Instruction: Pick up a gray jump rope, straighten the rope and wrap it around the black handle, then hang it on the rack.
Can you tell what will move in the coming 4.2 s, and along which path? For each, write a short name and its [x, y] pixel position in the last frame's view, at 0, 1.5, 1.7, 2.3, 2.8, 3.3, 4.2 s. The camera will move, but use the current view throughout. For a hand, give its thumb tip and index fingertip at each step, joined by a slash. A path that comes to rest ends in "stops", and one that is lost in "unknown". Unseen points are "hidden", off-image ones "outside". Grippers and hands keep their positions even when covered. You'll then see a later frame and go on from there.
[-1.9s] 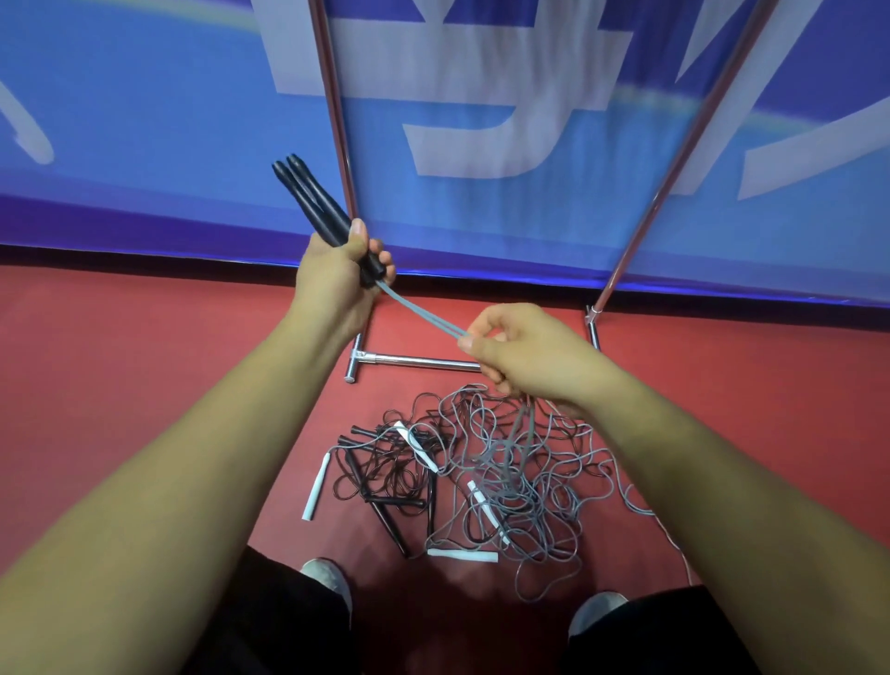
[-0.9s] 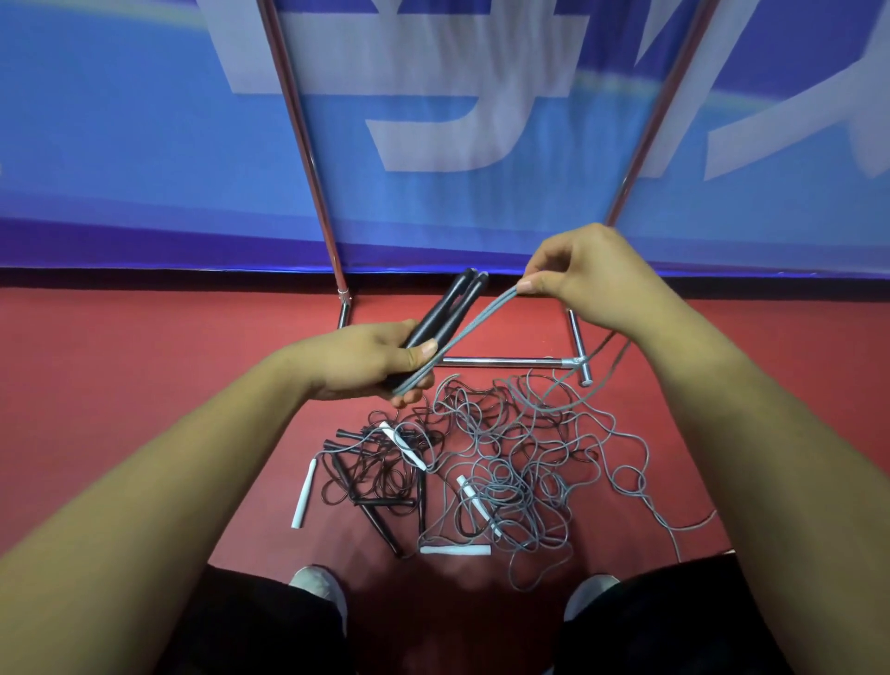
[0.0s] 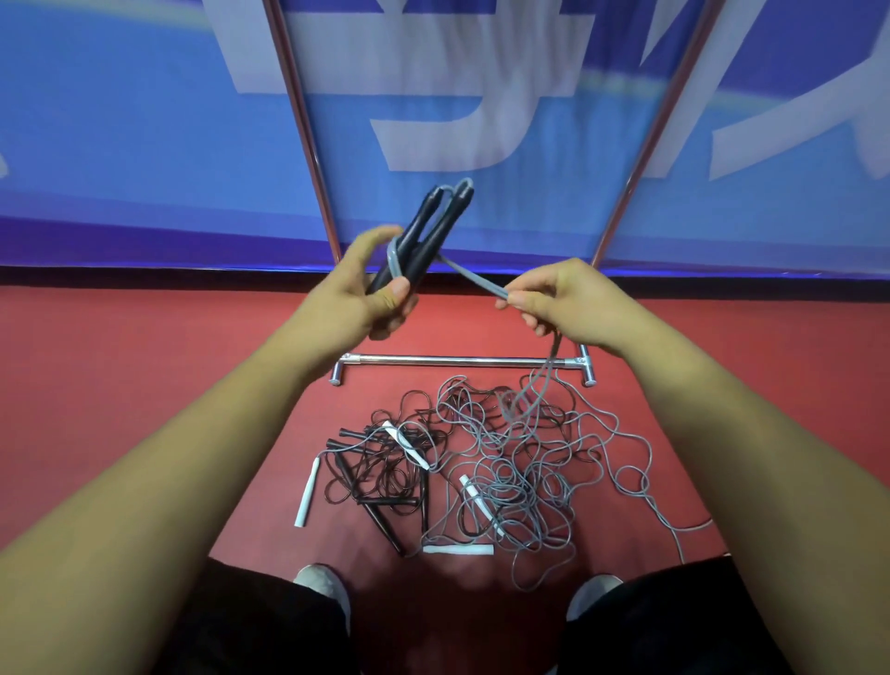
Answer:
gray jump rope with black handles: [414, 248] [464, 378] [468, 304] [425, 257] [391, 258] [393, 255] [450, 345]
left hand: [411, 285]/[413, 246] [442, 393]/[465, 383] [462, 337]/[476, 316] [419, 278]/[429, 249] [382, 267]/[389, 266] [405, 254]/[389, 265] [462, 374]/[433, 342]
right hand: [510, 296]/[498, 306] [485, 283]/[490, 288] [494, 284]/[500, 285] [498, 285]/[496, 303] [506, 289]/[501, 311] [480, 302]/[501, 304] [484, 306]/[491, 309]

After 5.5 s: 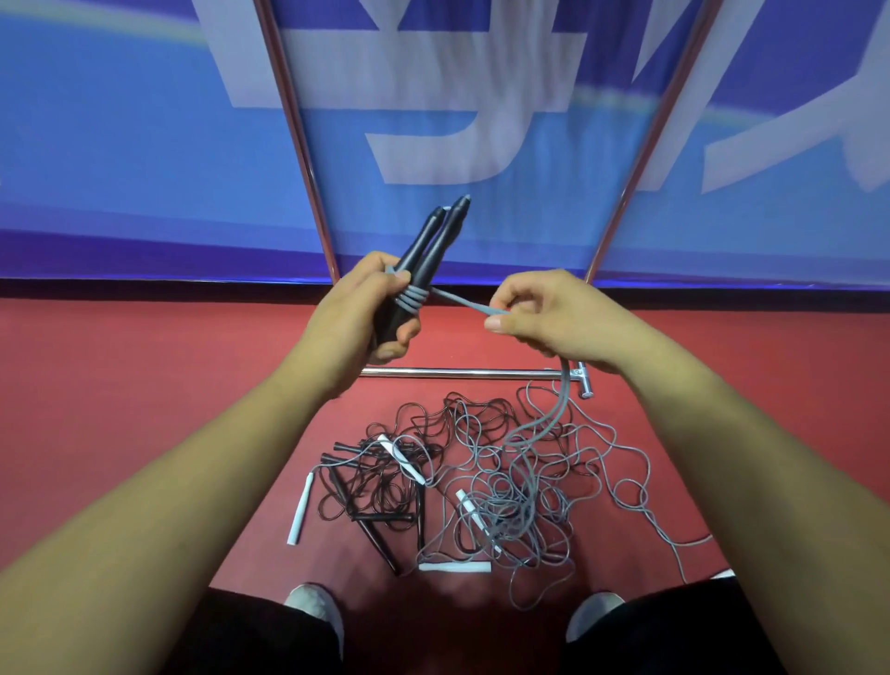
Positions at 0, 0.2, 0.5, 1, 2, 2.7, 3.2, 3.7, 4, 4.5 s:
gray jump rope with black handles: [419, 278] [411, 281] [401, 278] [408, 281] [445, 362] [429, 288] [398, 284] [450, 351] [448, 327] [400, 279]
left hand: [405, 282]/[401, 282] [404, 277]/[396, 279] [406, 284]/[400, 283] [395, 282]/[410, 275] [465, 378]/[434, 353] [424, 288]/[441, 247] [410, 291]/[398, 281] [477, 368]/[461, 342] [462, 340]/[461, 343] [401, 259]/[415, 238]
right hand: [484, 324]/[495, 325] [486, 309]/[487, 326] [473, 330]/[484, 325] [481, 324]/[498, 318] [471, 326]/[485, 327] [489, 307]/[480, 325] [464, 331]/[476, 343] [473, 304]/[475, 309] [507, 298]/[503, 299] [497, 292]/[490, 294]

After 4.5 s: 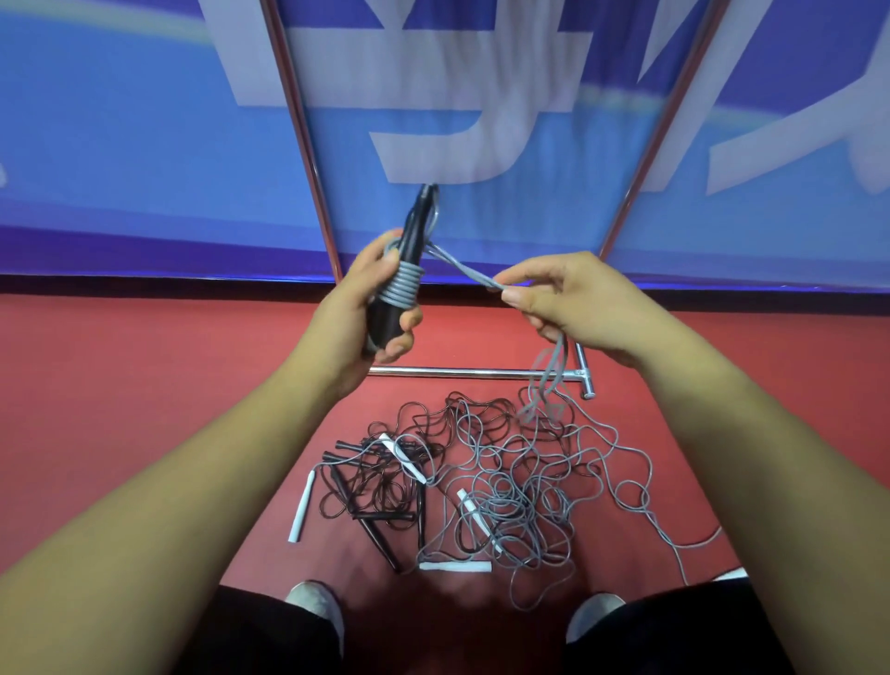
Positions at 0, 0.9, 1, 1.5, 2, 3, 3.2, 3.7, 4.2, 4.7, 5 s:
gray jump rope with black handles: [403, 278] [398, 284] [401, 287] [443, 347] [458, 349] [423, 303] [421, 303] [441, 321] [453, 359] [430, 309] [409, 312]
left hand: [405, 258]/[419, 238] [393, 264]/[412, 237] [398, 268]/[415, 246] [465, 362]/[462, 318] [484, 361]/[478, 363] [422, 278]/[439, 280] [426, 280]/[434, 273] [452, 332]/[449, 295] [490, 373]/[470, 368] [441, 277]/[456, 253] [426, 282]/[428, 282]
right hand: [501, 292]/[494, 294] [515, 294]/[516, 319] [511, 295]/[513, 324] [468, 312]/[473, 326] [495, 289]/[502, 297] [501, 311]/[506, 317] [495, 308]/[502, 318] [479, 335]/[481, 346] [478, 319]/[478, 308] [499, 300]/[482, 308] [494, 313]/[491, 319]

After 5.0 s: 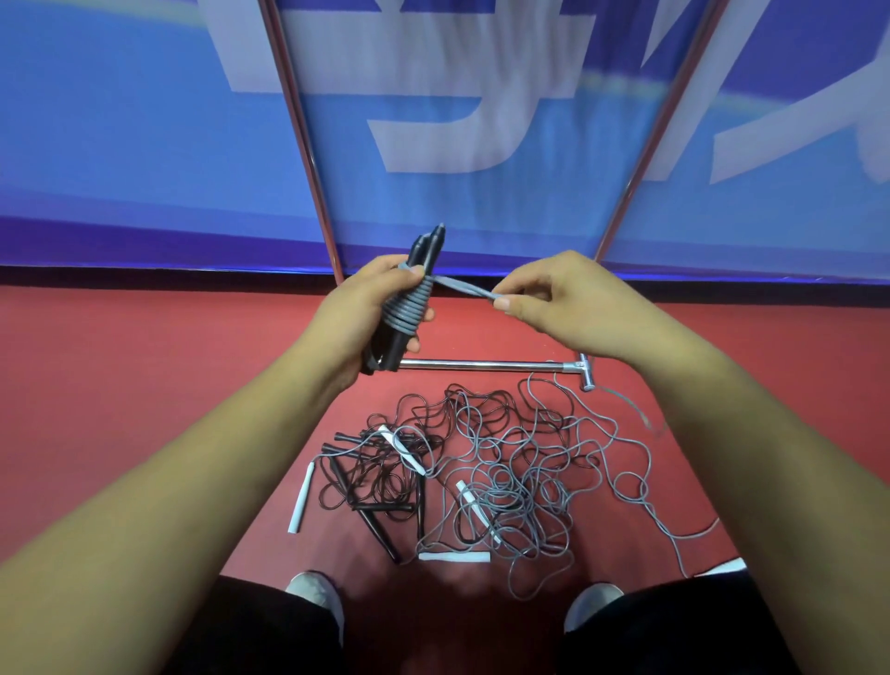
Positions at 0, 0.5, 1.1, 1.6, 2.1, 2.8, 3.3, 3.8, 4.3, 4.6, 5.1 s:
gray jump rope with black handles: [407, 302] [435, 319] [450, 346] [419, 309] [424, 303] [458, 349] [433, 320] [412, 311] [444, 331] [456, 345] [444, 340]
left hand: [424, 272]/[427, 272] [462, 330]/[457, 313] [480, 322]/[481, 334] [429, 260]/[450, 266] [451, 300]/[440, 289] [494, 365]/[486, 347] [451, 270]/[459, 272] [432, 262]/[442, 265] [475, 346]/[463, 307] [501, 360]/[487, 323] [470, 286]/[490, 308]
right hand: [493, 303]/[490, 309] [475, 312]/[476, 323] [495, 291]/[497, 292] [493, 309]/[484, 306] [486, 322]/[485, 329] [479, 318]/[492, 308] [491, 296]/[473, 304] [495, 301]/[496, 315] [473, 332]/[490, 349] [473, 319]/[474, 326] [490, 287]/[489, 322]

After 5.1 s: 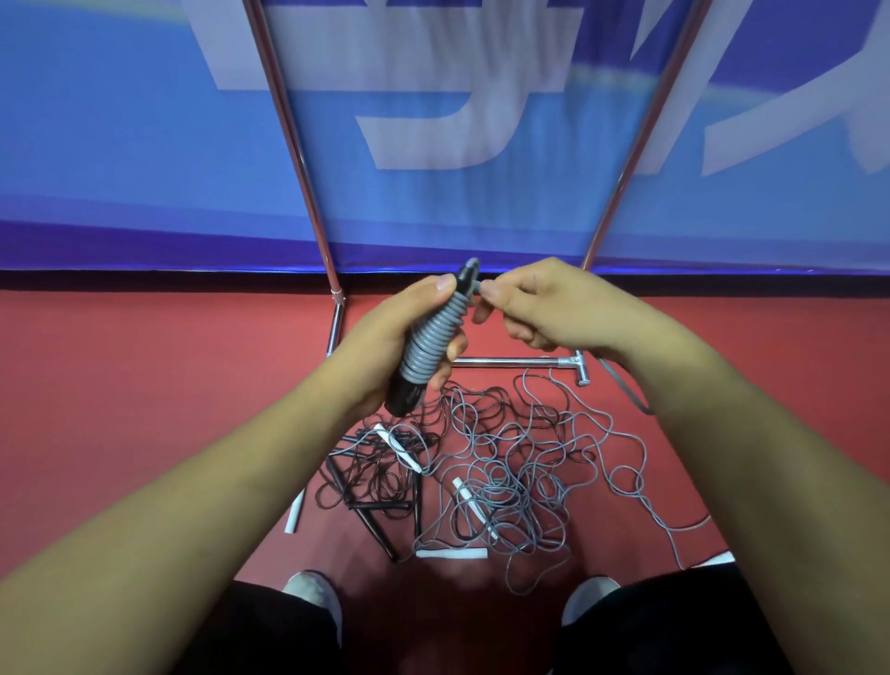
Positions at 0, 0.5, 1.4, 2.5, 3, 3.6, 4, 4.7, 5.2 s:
gray jump rope with black handles: [432, 338] [416, 321] [407, 326] [434, 354] [426, 336] [410, 322] [422, 333] [427, 330] [434, 305]
left hand: [457, 283]/[477, 305] [424, 258]/[447, 269] [432, 284]/[428, 282] [475, 310]/[475, 320] [440, 276]/[472, 280] [416, 255]/[452, 279] [434, 271]/[452, 275] [461, 307]/[457, 281] [471, 322]/[462, 276]
right hand: [478, 284]/[478, 319] [489, 295]/[469, 295] [483, 320]/[483, 331] [478, 293]/[493, 300] [483, 295]/[485, 304] [504, 258]/[484, 250] [495, 257]/[479, 248] [469, 280]/[473, 275] [465, 295]/[479, 296]

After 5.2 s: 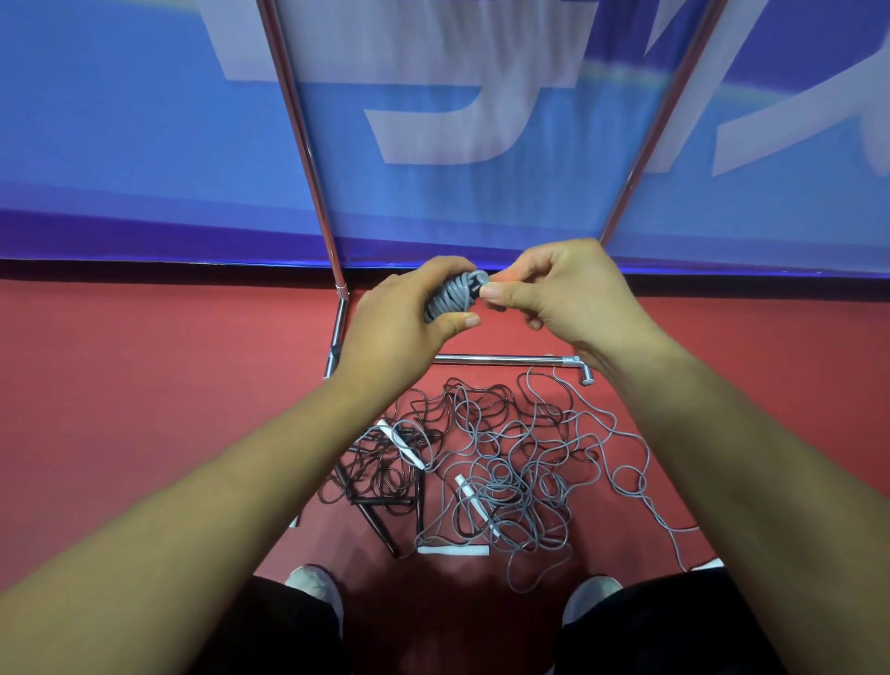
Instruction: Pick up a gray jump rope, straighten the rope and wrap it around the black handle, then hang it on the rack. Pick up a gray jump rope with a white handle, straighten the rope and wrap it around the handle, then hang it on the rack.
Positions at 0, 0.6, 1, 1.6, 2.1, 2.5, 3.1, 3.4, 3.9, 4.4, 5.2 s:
gray jump rope with black handles: [445, 301] [453, 304] [459, 302] [452, 295] [444, 285] [446, 288] [456, 271] [445, 254] outside outside outside
left hand: [482, 319]/[474, 272] [481, 317]/[477, 270] [479, 316]/[480, 271] [480, 312]/[470, 270] [472, 301]/[458, 267] [467, 307]/[457, 266] [482, 274]/[473, 262] [472, 226]/[470, 208] outside outside outside
right hand: [477, 292]/[491, 293] [481, 297]/[498, 308] [489, 291]/[502, 301] [482, 270]/[488, 272] [482, 269]/[480, 265] [473, 257]/[475, 275] [523, 205]/[510, 218] [525, 129]/[516, 153] outside outside outside

